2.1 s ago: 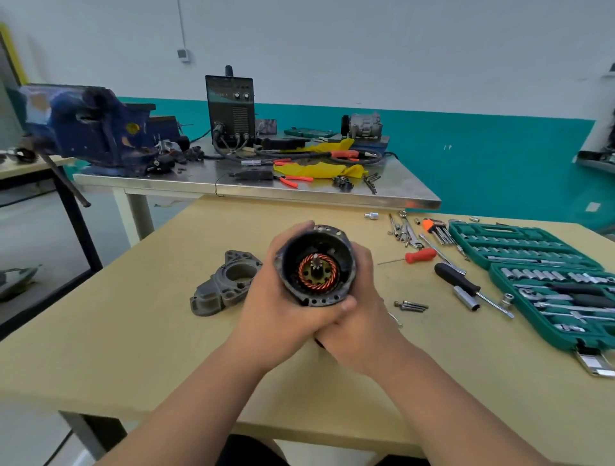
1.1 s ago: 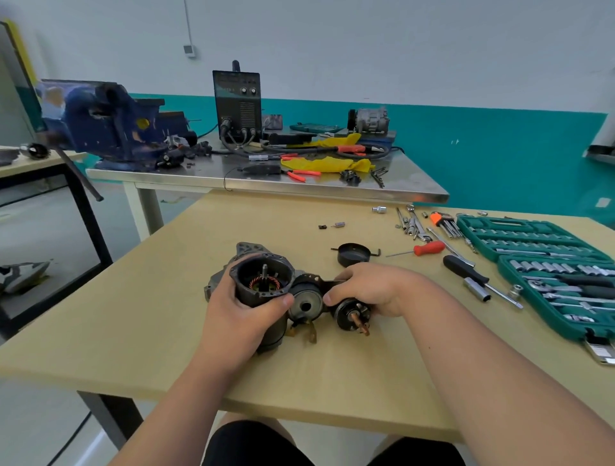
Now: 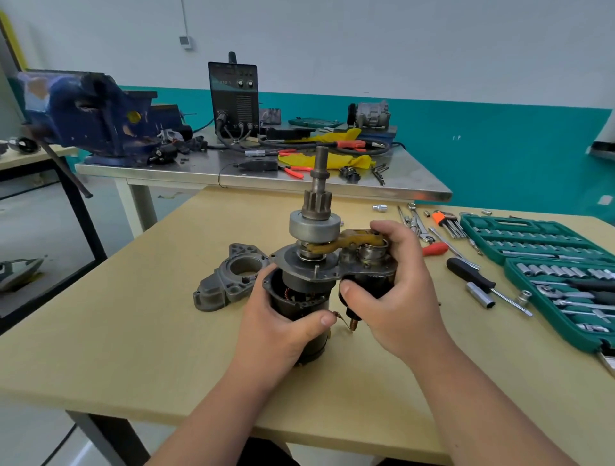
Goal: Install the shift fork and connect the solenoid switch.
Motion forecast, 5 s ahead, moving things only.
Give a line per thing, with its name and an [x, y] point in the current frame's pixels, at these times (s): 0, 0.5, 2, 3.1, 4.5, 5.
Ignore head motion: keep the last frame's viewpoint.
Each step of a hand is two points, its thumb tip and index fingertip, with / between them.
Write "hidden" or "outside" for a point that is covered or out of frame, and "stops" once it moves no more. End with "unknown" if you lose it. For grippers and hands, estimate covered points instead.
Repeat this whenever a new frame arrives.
black cylindrical starter motor body: [303, 317] [304, 316] [304, 326] [343, 308] [336, 304] [325, 312]
solenoid, shift fork and pinion assembly: [334, 252] [328, 247] [313, 268] [363, 258] [353, 259] [345, 279]
left hand: [339, 315]/[304, 263] [341, 313]/[307, 262] [337, 311]/[310, 263] [372, 294]/[352, 251] [335, 263]/[337, 240] [320, 292]/[327, 256]
right hand: [340, 282]/[368, 224] [333, 271]/[358, 214] [330, 256]/[318, 236] [380, 247]/[370, 228] [367, 247]/[356, 232] [365, 270]/[357, 251]

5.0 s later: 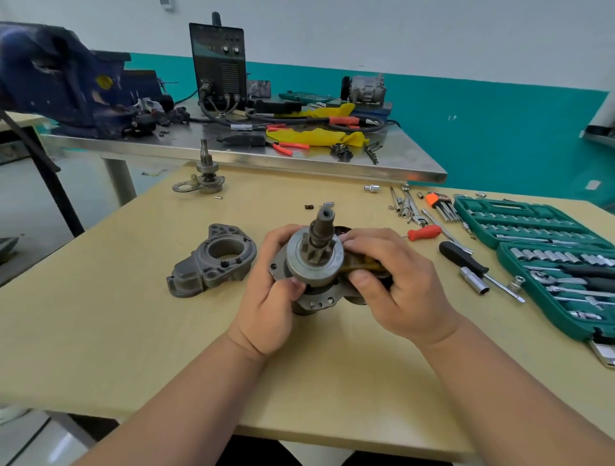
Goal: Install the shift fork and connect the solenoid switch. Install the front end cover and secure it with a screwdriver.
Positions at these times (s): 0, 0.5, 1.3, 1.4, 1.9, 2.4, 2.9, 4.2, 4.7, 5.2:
black cylindrical starter motor body: [309, 300] [308, 275] [257, 280] [258, 281] [223, 294] [227, 298] [302, 298] [325, 301] [329, 294] [328, 290]
solenoid, shift fork and pinion assembly: [332, 264] [328, 231] [263, 226] [265, 226] [226, 235] [243, 242] [339, 250] [364, 282] [355, 281] [358, 283]
gray cast front end cover: [213, 259] [213, 259] [213, 259] [213, 259] [246, 226] [290, 183] [350, 123] [366, 208] [351, 227] [304, 208]
left hand: [304, 278]/[313, 239] [294, 229]/[313, 211] [222, 234]/[244, 215] [225, 235]/[246, 216] [178, 247]/[202, 221] [199, 251]/[215, 216] [294, 245]/[310, 228] [314, 242]/[333, 237] [317, 248]/[325, 243] [309, 239]/[320, 236]
right hand: [353, 256]/[346, 233] [340, 214]/[330, 204] [402, 227]/[392, 220] [398, 233]/[390, 227] [271, 241]/[269, 244] [267, 230]/[262, 240] [393, 126]/[364, 159] [369, 242]/[400, 227] [363, 246]/[401, 177] [293, 202]/[284, 173]

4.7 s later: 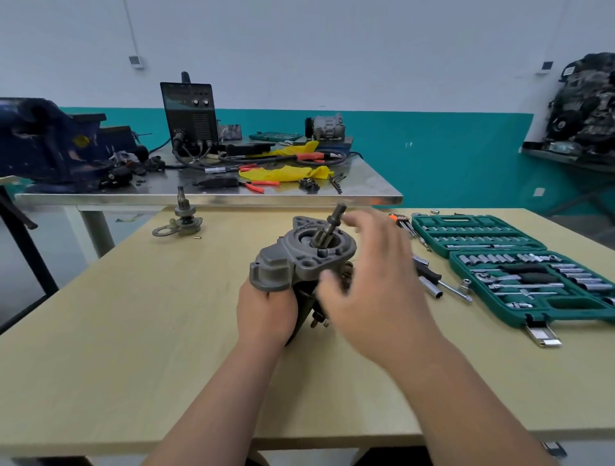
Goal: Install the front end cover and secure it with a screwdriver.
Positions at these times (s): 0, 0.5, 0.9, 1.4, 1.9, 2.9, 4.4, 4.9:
black cylindrical starter motor body: [301, 312] [300, 309] [290, 310] [289, 313] [277, 315] [262, 317] [249, 324] [261, 314]
solenoid, shift fork and pinion assembly: [322, 298] [324, 300] [318, 283] [324, 294] [314, 300] [302, 299] [289, 293] [298, 280]
gray cast front end cover: [304, 253] [267, 241] [283, 242] [309, 252] [289, 255] [247, 262] [246, 267] [257, 258]
left hand: [286, 273]/[293, 269] [279, 266]/[289, 263] [269, 263]/[282, 265] [267, 265]/[282, 263] [256, 259]/[274, 252] [237, 254]/[246, 249] [220, 238]/[264, 243] [213, 239]/[255, 236]
right hand: [318, 266]/[339, 210] [258, 238]/[250, 215] [333, 244]/[329, 235] [346, 275]/[348, 234] [299, 273]/[309, 232] [268, 263]/[279, 226] [283, 238]/[278, 230] [340, 227]/[330, 234]

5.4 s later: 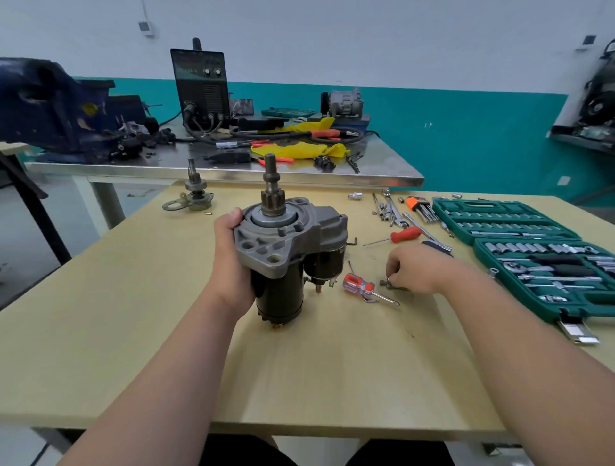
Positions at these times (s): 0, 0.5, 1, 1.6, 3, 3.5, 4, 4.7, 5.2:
black cylindrical starter motor body: [279, 296] [278, 297] [278, 296] [280, 295] hidden [289, 287] stops
steel socket head bolt: [392, 271] [382, 258] [298, 221] hidden hidden [301, 222] [300, 222] [307, 224] [306, 223]
black L-shaped hex key: [352, 243] [352, 243] hidden hidden [350, 244] [347, 222] [341, 181] [317, 172] [319, 171]
right hand: [391, 278]/[385, 278] [373, 243]/[360, 241] [301, 203]/[293, 199] [316, 229]/[296, 226] [350, 250]/[360, 258] [352, 236]/[355, 241] [362, 141]/[361, 157] [312, 129]/[317, 143] [316, 155]/[305, 158]

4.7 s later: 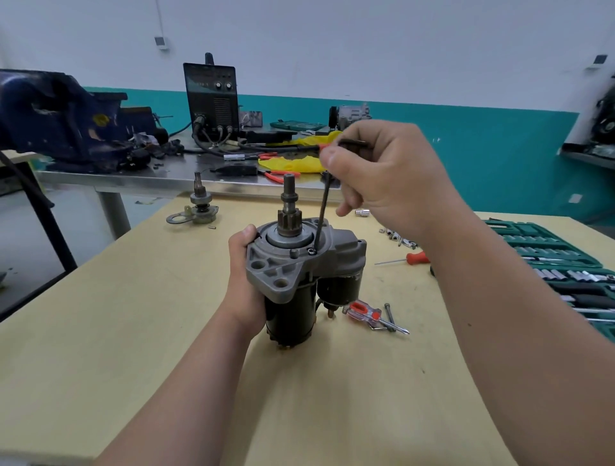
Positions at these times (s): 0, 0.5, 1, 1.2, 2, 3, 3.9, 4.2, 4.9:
black cylindrical starter motor body: [290, 318] [290, 318] [320, 313] [329, 311] stops
solenoid, shift fork and pinion assembly: [337, 289] [339, 288] [371, 291] [377, 289] stops
gray cast front end cover: [301, 255] [299, 258] [339, 258] [347, 255] [336, 257] [332, 256] [336, 253] stops
steel socket head bolt: [312, 251] [313, 250] [355, 251] [362, 248] hidden hidden hidden hidden hidden
black L-shaped hex key: [325, 197] [326, 196] [364, 194] [375, 190] [380, 190] [379, 188] [389, 196] [371, 194] [355, 195]
left hand: [253, 222]/[300, 233] [258, 222]/[304, 230] [296, 218]/[345, 232] [303, 217]/[351, 228] [299, 218]/[347, 231] [291, 218]/[344, 227] [298, 218]/[350, 227] [297, 218]/[350, 226] [301, 217]/[350, 232]
right hand: [321, 152]/[326, 167] [324, 178]/[312, 182] [357, 190]/[346, 189] [365, 207]/[355, 205] [342, 212]/[367, 217] [358, 215]/[348, 217] [351, 211]/[362, 214] [359, 209]/[357, 214] [345, 216]/[356, 218]

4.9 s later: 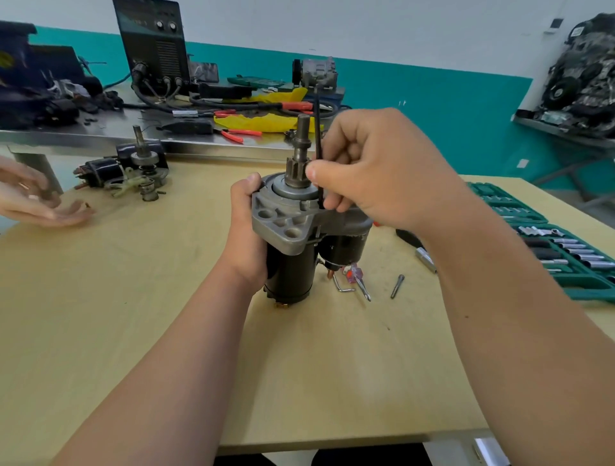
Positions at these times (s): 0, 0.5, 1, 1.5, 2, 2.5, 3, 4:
black cylindrical starter motor body: [290, 276] [289, 277] [285, 274] [280, 292] [273, 304] [272, 294] [271, 293] [281, 290]
solenoid, shift fork and pinion assembly: [341, 249] [340, 247] [322, 252] [272, 182] [232, 243] [285, 187] [278, 183] [230, 269]
gray cast front end cover: [300, 214] [299, 213] [300, 208] [285, 214] [282, 225] [276, 224] [273, 224] [259, 214]
steel socket head bolt: [397, 286] [397, 286] [397, 286] [376, 251] [325, 224] hidden hidden hidden
black L-shaped hex key: [318, 142] [340, 143] [395, 209] [407, 210] [373, 165] [340, 217] [335, 219] [328, 158]
left hand: [258, 173]/[314, 187] [253, 173]/[311, 181] [256, 184]/[302, 186] [277, 224]/[253, 211] [210, 182]/[193, 188] [246, 192]/[254, 168] [243, 186]/[248, 169] [219, 207]/[229, 212]
right hand: [307, 168]/[319, 169] [318, 165]/[313, 176] [401, 232]/[384, 235] [379, 230]/[373, 227] [328, 176]/[320, 172] [317, 193]/[308, 176] [319, 211]/[289, 194] [323, 141]/[304, 129]

